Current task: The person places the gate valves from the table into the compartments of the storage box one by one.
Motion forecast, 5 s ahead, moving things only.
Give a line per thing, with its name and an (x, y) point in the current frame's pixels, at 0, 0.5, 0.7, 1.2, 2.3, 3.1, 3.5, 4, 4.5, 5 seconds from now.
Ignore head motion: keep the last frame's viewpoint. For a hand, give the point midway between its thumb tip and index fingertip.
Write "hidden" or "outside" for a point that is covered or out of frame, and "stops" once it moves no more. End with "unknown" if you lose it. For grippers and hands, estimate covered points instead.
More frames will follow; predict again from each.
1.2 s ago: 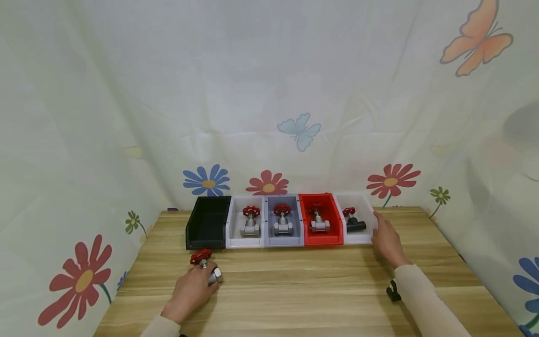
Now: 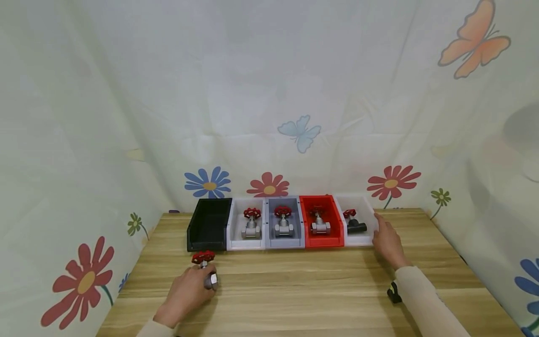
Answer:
silver gate valve with red handwheel: (205, 268) (205, 262) (204, 259) (203, 249) (205, 228) (207, 220) (209, 218) (212, 218) (214, 221) (215, 222)
left hand: (210, 278) (208, 272) (208, 269) (205, 261) (206, 238) (207, 230) (207, 226) (209, 226) (211, 228) (213, 228)

